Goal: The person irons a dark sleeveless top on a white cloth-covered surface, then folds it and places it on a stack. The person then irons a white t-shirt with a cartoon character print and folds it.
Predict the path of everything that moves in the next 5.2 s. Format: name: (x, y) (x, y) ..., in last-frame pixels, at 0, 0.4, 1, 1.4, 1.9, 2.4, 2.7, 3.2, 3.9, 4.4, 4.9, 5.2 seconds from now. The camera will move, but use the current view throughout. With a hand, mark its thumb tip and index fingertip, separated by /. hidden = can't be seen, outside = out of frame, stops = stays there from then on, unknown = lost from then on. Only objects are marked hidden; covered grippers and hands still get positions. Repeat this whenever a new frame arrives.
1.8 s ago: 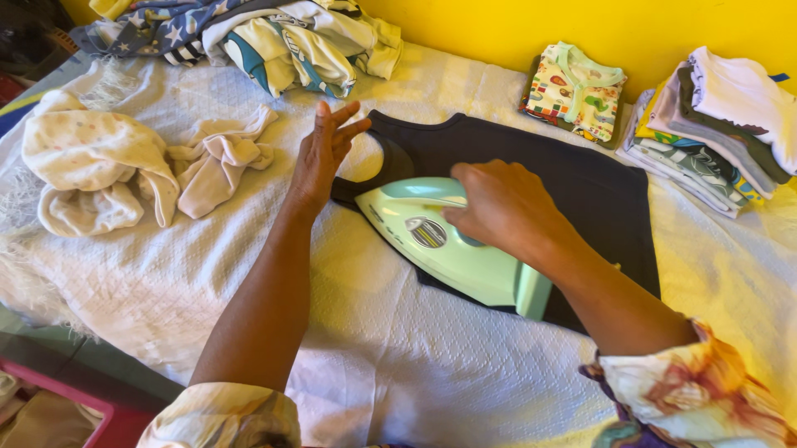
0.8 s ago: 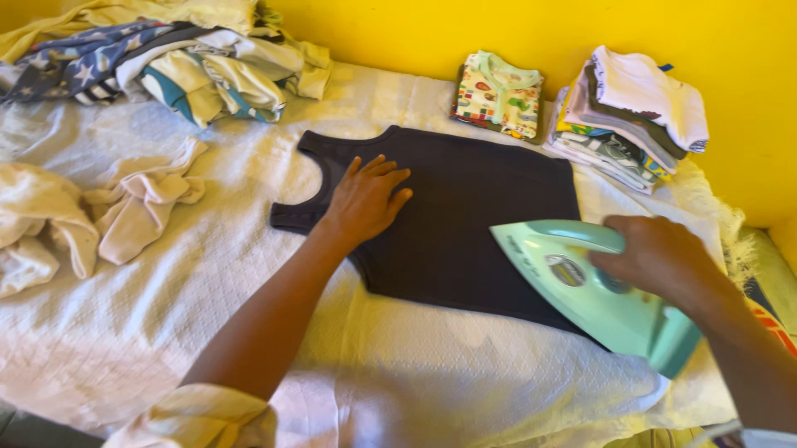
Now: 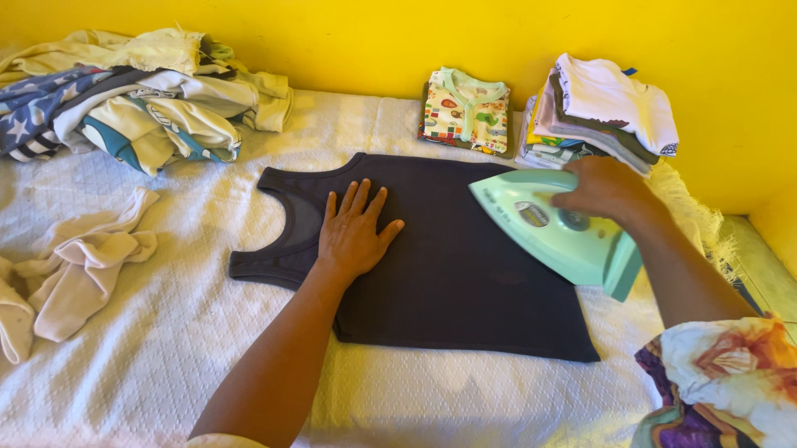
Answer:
mint green clothes iron: (560, 228) (569, 213) (586, 254) (587, 248) (576, 226) (552, 216) (526, 206) (455, 182) (528, 279) (608, 273) (696, 181) (705, 217)
right hand: (555, 205)/(560, 188) (573, 189)/(588, 173) (583, 234)/(586, 218) (581, 233)/(586, 210) (576, 204)/(582, 184) (545, 198)/(546, 173) (521, 188)/(520, 167) (451, 164)/(451, 138) (522, 261)/(522, 244) (607, 250)/(617, 231) (707, 184)/(723, 198) (702, 237)/(725, 237)

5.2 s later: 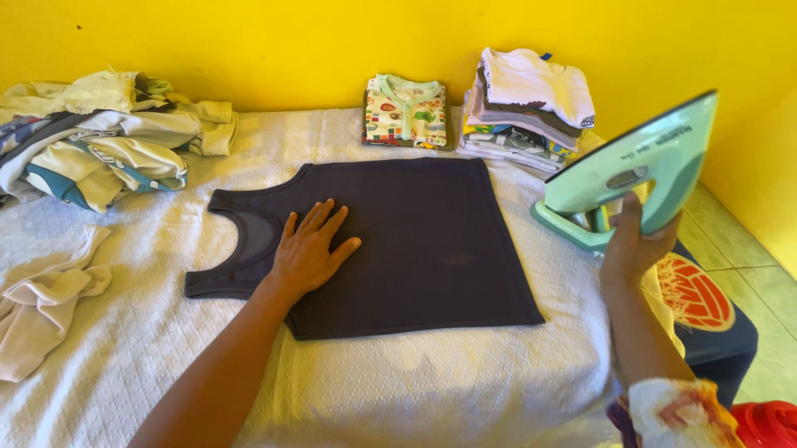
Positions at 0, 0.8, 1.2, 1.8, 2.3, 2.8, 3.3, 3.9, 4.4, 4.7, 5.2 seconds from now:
dark sleeveless top: (384, 246) (375, 256) (380, 250) (400, 122) (381, 228) (375, 236) (376, 242) (374, 244) (382, 238) (389, 235) (380, 238)
left hand: (356, 243)/(341, 207) (272, 202)/(264, 186) (252, 185)/(247, 170) (237, 129)/(226, 117) (245, 294)/(251, 278) (320, 322)/(319, 308) (341, 338)/(339, 330) (373, 342)/(373, 332) (251, 191)/(242, 177) (271, 183)/(258, 180) (235, 188)/(214, 178)
right hand: (628, 197)/(650, 195) (467, 177)/(462, 151) (483, 151)/(484, 144) (548, 137)/(551, 124) (524, 288)/(518, 274) (530, 304)/(525, 291) (509, 318)/(505, 307) (488, 330)/(473, 319) (347, 269)/(345, 223) (345, 272)/(344, 226) (341, 273)/(340, 226)

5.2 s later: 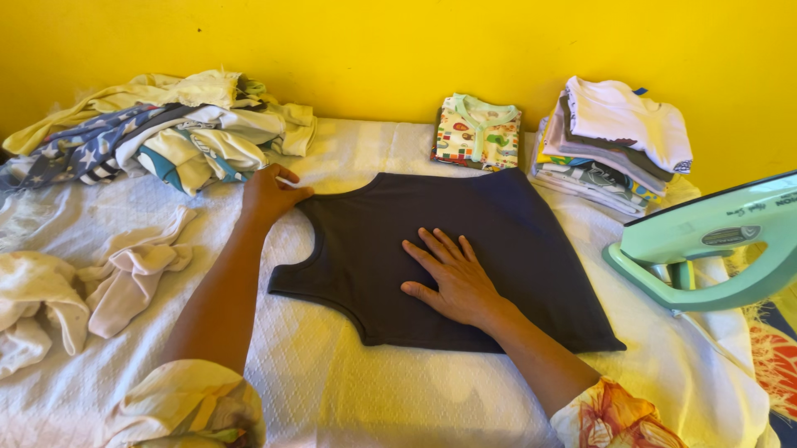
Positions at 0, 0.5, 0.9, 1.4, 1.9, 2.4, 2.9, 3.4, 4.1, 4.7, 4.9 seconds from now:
left hand: (310, 192)/(292, 180) (416, 210)/(402, 180) (420, 213)/(402, 182) (426, 216)/(401, 181) (424, 216)/(399, 180) (424, 217)/(400, 181) (424, 217)/(400, 182) (424, 215)/(401, 180) (438, 330)/(431, 268) (492, 394)/(487, 327) (515, 400)/(509, 323)
right hand: (404, 290)/(407, 243) (466, 209)/(470, 172) (533, 199)/(520, 176) (555, 184)/(564, 173) (442, 236)/(456, 198) (462, 235)/(480, 199) (489, 217)/(498, 200) (489, 226)/(511, 195) (524, 332)/(531, 275) (577, 324)/(559, 313) (726, 302)/(726, 308)

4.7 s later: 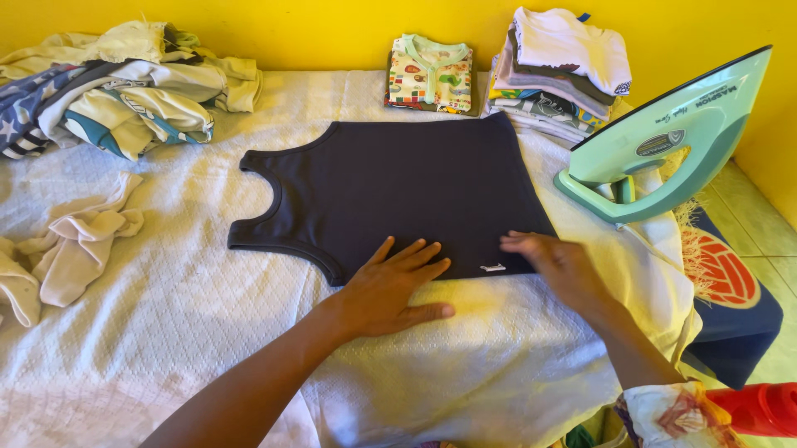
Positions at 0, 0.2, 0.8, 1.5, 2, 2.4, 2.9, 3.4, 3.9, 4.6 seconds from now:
mint green clothes iron: (665, 143) (665, 143) (595, 125) (389, 219) (305, 209) (283, 206) (285, 209) (301, 214) (313, 217) (343, 218)
left hand: (447, 312)/(442, 256) (469, 315)/(462, 249) (233, 226)/(208, 199) (225, 230)/(195, 198) (213, 238)/(173, 200) (211, 241)/(174, 206) (208, 241)/(175, 210) (211, 241)/(180, 214) (209, 240)/(181, 216) (225, 239)/(214, 218)
right hand: (523, 243)/(509, 237) (652, 208)/(652, 214) (619, 152)/(631, 141) (390, 201)/(397, 181) (307, 190)/(306, 169) (283, 186)/(282, 165) (287, 187)/(287, 166) (304, 192)/(300, 167) (319, 191)/(317, 172) (348, 192)/(349, 177)

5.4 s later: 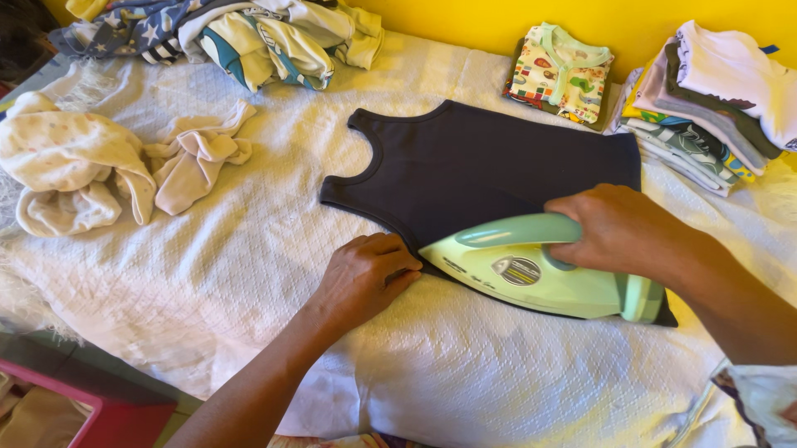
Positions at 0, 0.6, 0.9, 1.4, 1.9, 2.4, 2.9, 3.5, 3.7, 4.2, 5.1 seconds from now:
mint green clothes iron: (542, 270) (582, 279) (674, 287) (520, 197) (437, 135) (427, 134) (571, 217) (533, 138) (528, 126) (630, 229) (586, 156)
left hand: (417, 275)/(411, 265) (412, 278)/(407, 270) (425, 230)/(419, 224) (367, 131)/(371, 114) (351, 126)/(352, 83) (348, 125)/(340, 79) (366, 130)/(363, 102) (444, 153)/(430, 113) (445, 152)/(430, 111) (459, 122)/(450, 100) (451, 90)/(446, 82)
right hand: (547, 255)/(546, 233) (595, 266)/(599, 245) (689, 270)/(699, 240) (528, 173)/(533, 151) (441, 108)/(444, 81) (435, 107)/(438, 83) (578, 192)/(588, 171) (545, 110)/(553, 96) (544, 99)/(553, 79) (646, 207)/(654, 185) (602, 131)/(610, 110)

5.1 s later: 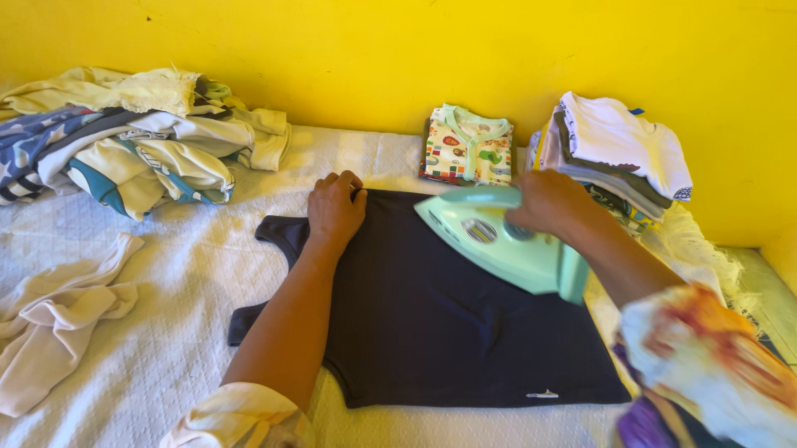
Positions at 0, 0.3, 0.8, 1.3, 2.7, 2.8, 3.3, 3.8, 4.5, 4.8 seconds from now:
mint green clothes iron: (503, 240) (592, 312) (587, 279) (569, 258) (495, 228) (509, 241) (537, 255) stops
dark sleeveless top: (426, 299) (426, 299) (426, 299) (426, 299) (426, 299) (426, 299) (425, 305) (433, 317) (439, 326) (439, 326)
left hand: (364, 192)/(357, 186) (419, 206)/(415, 197) (467, 203)/(461, 198) (498, 190)/(493, 189) (382, 240)/(382, 225) (371, 279)/(371, 262) (403, 424)/(400, 406) (414, 432)/(401, 418) (487, 429)/(486, 372) (527, 426)/(519, 347)
right hand: (511, 219)/(515, 196) (600, 293)/(600, 262) (599, 259)/(604, 233) (584, 238)/(588, 212) (512, 208)/(507, 184) (526, 221)/(520, 197) (594, 416)/(591, 396) (620, 433)/(621, 425) (579, 421)/(559, 391) (561, 250)/(568, 210)

